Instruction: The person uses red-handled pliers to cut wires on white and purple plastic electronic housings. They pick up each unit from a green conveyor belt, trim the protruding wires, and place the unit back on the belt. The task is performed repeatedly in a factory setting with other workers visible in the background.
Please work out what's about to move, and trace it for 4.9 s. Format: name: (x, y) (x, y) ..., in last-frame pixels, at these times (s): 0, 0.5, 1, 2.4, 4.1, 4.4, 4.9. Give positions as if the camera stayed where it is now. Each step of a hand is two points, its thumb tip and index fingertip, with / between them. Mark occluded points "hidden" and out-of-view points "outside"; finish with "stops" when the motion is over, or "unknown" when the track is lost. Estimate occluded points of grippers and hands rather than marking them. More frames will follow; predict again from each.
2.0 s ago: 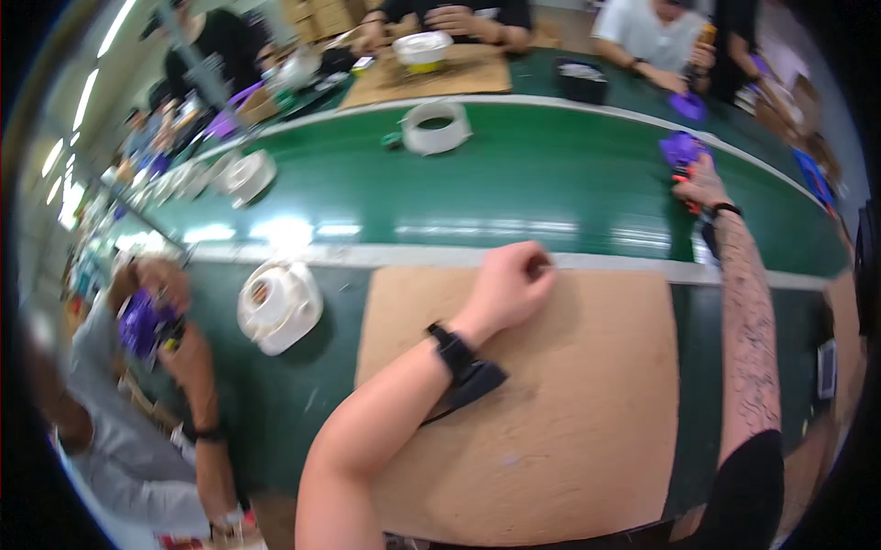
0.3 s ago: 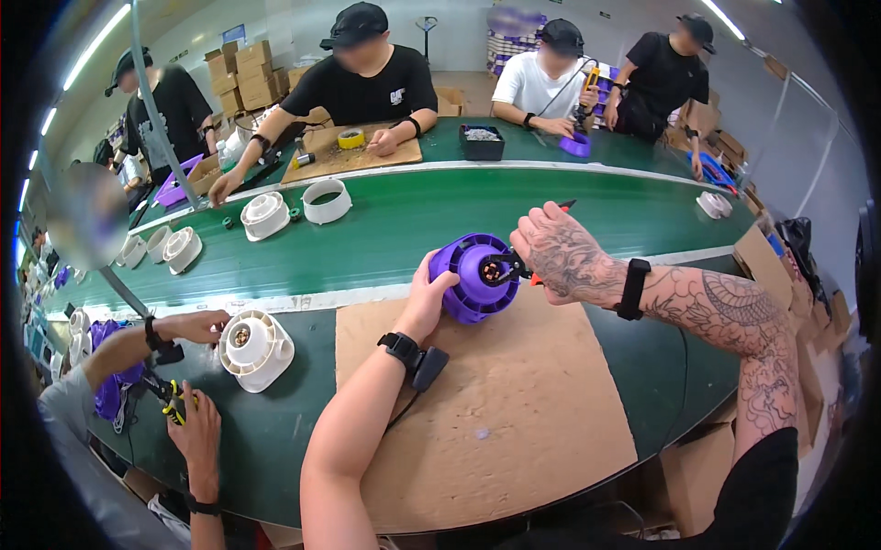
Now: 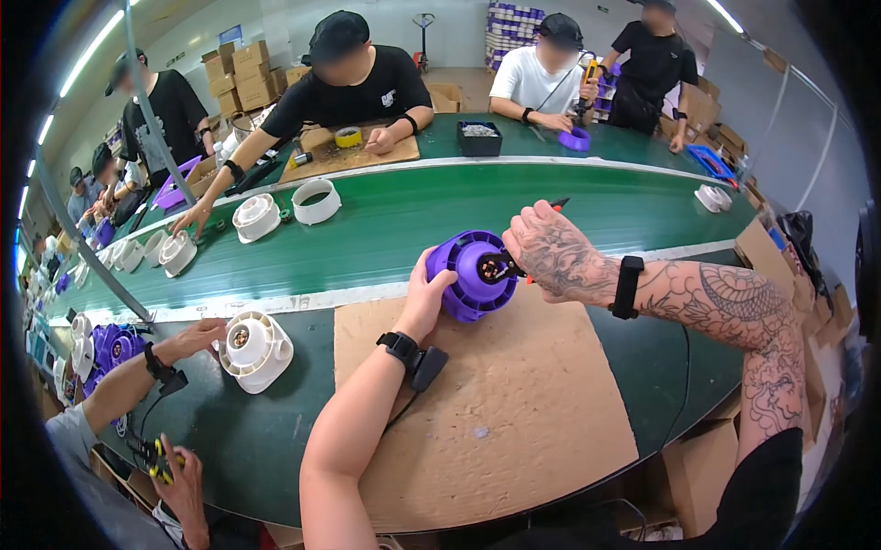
red-handled pliers: (515, 264) (518, 274) (531, 272) (530, 304) (529, 336) stops
purple plastic housing: (472, 275) (463, 273) (428, 247) (385, 198) stops
small green coil with wire: (489, 267) (495, 269) (516, 253) (504, 246) (419, 182) stops
left hand: (452, 272)/(449, 248) (455, 250)/(434, 240) (411, 231)/(385, 228) (439, 263)/(430, 258) (478, 274)/(466, 277) (484, 282)/(470, 283) (484, 282)/(471, 283)
right hand: (553, 273)/(535, 244) (538, 294)/(538, 265) (537, 294)/(545, 292) (537, 309)/(523, 328) (550, 338)/(527, 368) stops

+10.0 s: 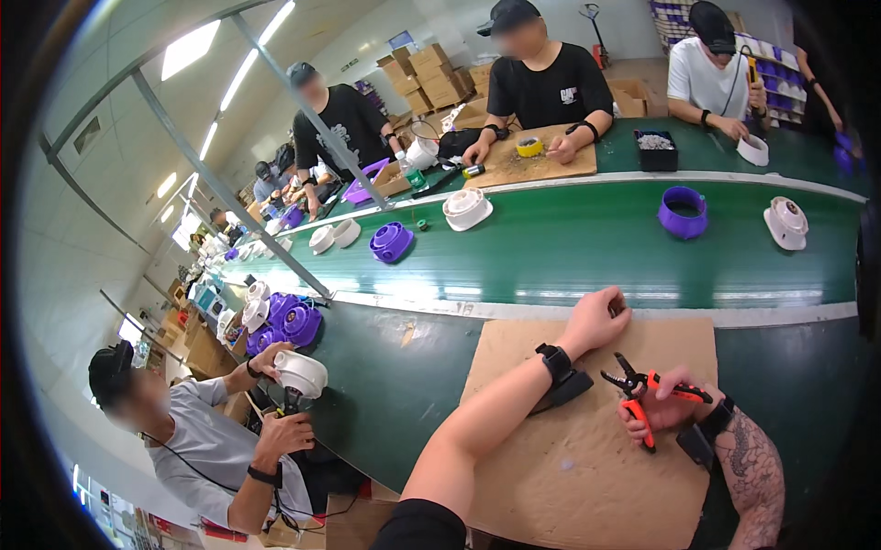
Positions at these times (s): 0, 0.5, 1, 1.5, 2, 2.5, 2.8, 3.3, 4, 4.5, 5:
red-handled pliers: (640, 390) (636, 388) (678, 326) (749, 242) (708, 289) (693, 367) (700, 336) (682, 335) (725, 345) (674, 382) (673, 374)
white plastic housing: (786, 223) (786, 223) (786, 223) (752, 211) (680, 261) (633, 354) (620, 355) (595, 352) (567, 291) (584, 269) (563, 260)
small green coil with wire: hidden hidden (773, 204) (756, 200) (693, 236) (658, 341) (646, 346) (631, 346) (679, 323) (654, 366) (719, 345)
left hand: (629, 307)/(620, 305) (621, 309)/(612, 307) (622, 309)/(614, 307) (624, 308)/(614, 308) (629, 294)/(617, 298) (638, 325)/(635, 311) (632, 322)/(626, 307) (615, 312)/(601, 297) (551, 271)/(542, 275) (557, 281)/(552, 266) (540, 254)/(536, 262)
right hand: (663, 393)/(630, 417) (654, 396)/(623, 417) (678, 353)/(667, 336) (744, 256)/(757, 234) (705, 318)/(711, 276) (703, 396)/(702, 351) (727, 356)/(713, 322) (707, 356)/(701, 324) (728, 394)/(718, 369) (696, 409)/(655, 403) (694, 399)/(651, 401)

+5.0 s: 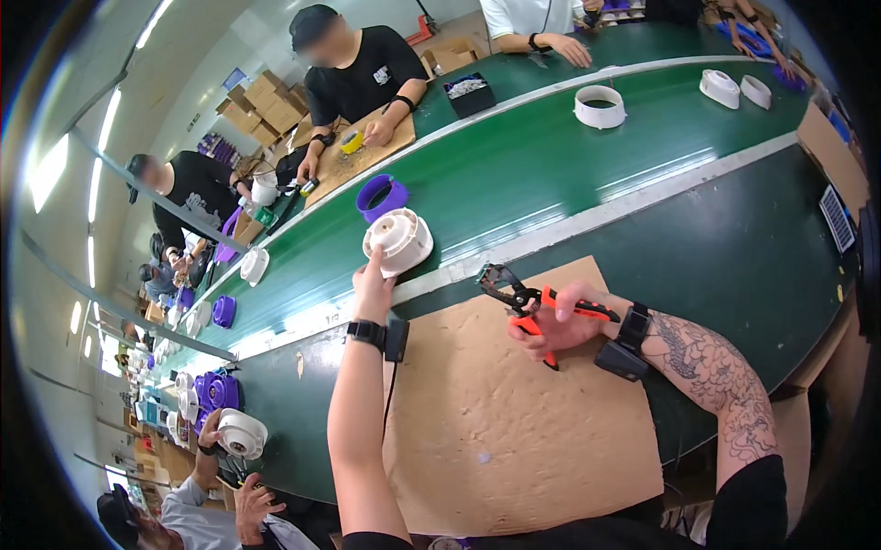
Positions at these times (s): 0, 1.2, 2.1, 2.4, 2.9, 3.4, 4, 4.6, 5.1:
red-handled pliers: (531, 304) (530, 302) (547, 272) (545, 273) (538, 274) stops
white plastic housing: (398, 241) (356, 126) stops
small green coil with wire: (487, 275) (404, 235) (308, 284) stops
left hand: (379, 244)/(384, 251) (411, 233)/(396, 227) (478, 278)/(476, 282) (476, 279)/(476, 283) stops
right hand: (566, 319)/(523, 337) (548, 311)/(519, 333) (560, 280)/(529, 297) (560, 277)/(528, 295) (549, 282)/(518, 297) (542, 280)/(521, 295) stops

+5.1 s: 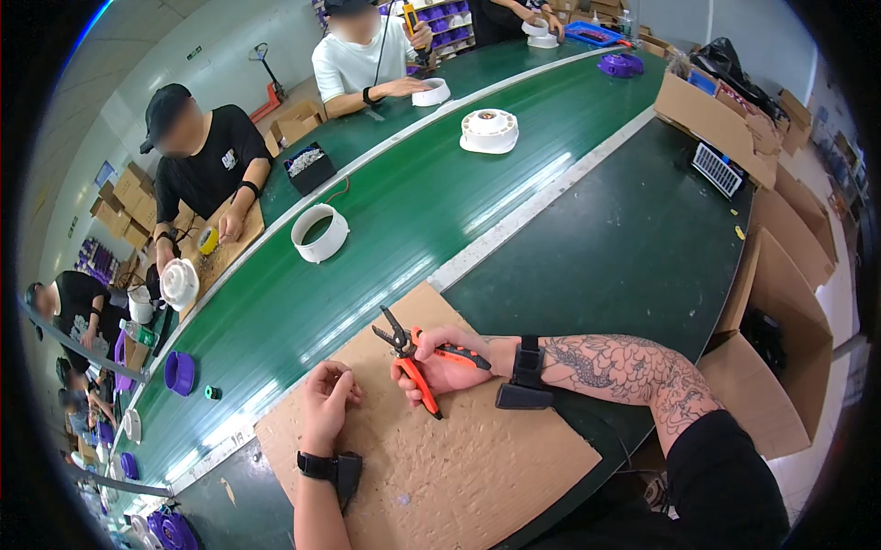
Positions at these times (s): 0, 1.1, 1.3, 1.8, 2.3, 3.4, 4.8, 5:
red-handled pliers: (409, 349) (438, 257) (470, 185) (455, 192) (405, 336) (378, 337) (424, 343) (395, 392)
white plastic housing: (489, 132) (489, 132) (433, 158) (425, 167) (297, 390) (326, 385) (249, 366) (262, 370)
small green coil with wire: hidden (432, 142) (443, 138) (435, 147) (307, 339) (316, 400) (321, 385) (282, 445)
left hand: (350, 371)/(350, 375) (356, 373)/(355, 374) (361, 371)/(361, 372) (360, 371)/(361, 371) (328, 339)/(353, 337) (329, 350)/(313, 323) (232, 363)/(241, 362) (244, 364)/(250, 374)
right hand: (415, 354)/(401, 376) (440, 300)/(439, 264) (467, 195)/(472, 161) (452, 205)/(457, 175) (428, 363)/(397, 326) (419, 340)/(378, 322) (443, 379)/(439, 363) (425, 408)/(403, 414)

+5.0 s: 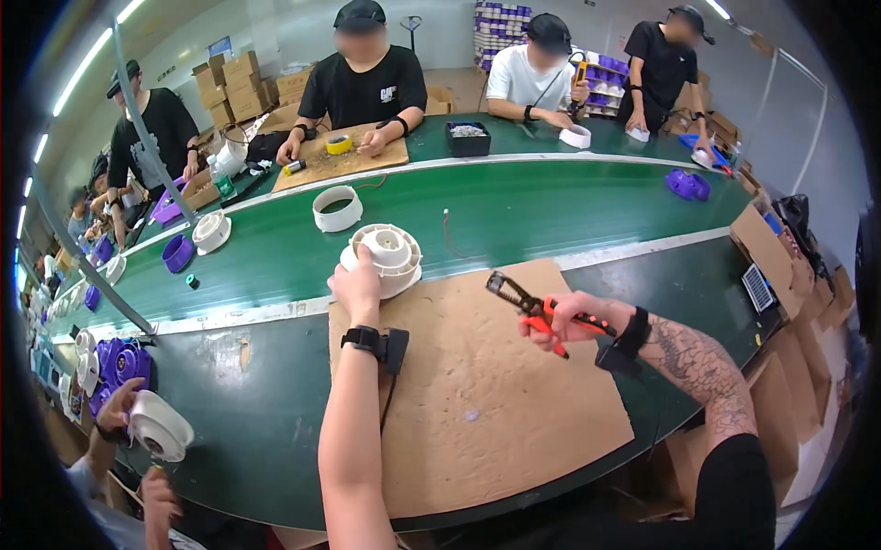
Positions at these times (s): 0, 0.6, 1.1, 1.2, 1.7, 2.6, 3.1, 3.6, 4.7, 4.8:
white plastic housing: (383, 258) (392, 127) stops
small green coil with wire: (496, 282) (531, 258) (508, 223) (459, 230) (463, 208) stops
left hand: (364, 246)/(353, 260) (445, 272)/(443, 259) (424, 255)/(417, 255) (401, 253)/(392, 255) (399, 247)/(367, 233) (482, 293)/(478, 289) stops
right hand: (557, 329)/(530, 333) (559, 324)/(518, 338) (544, 319)/(518, 336) (539, 319)/(515, 336) stops

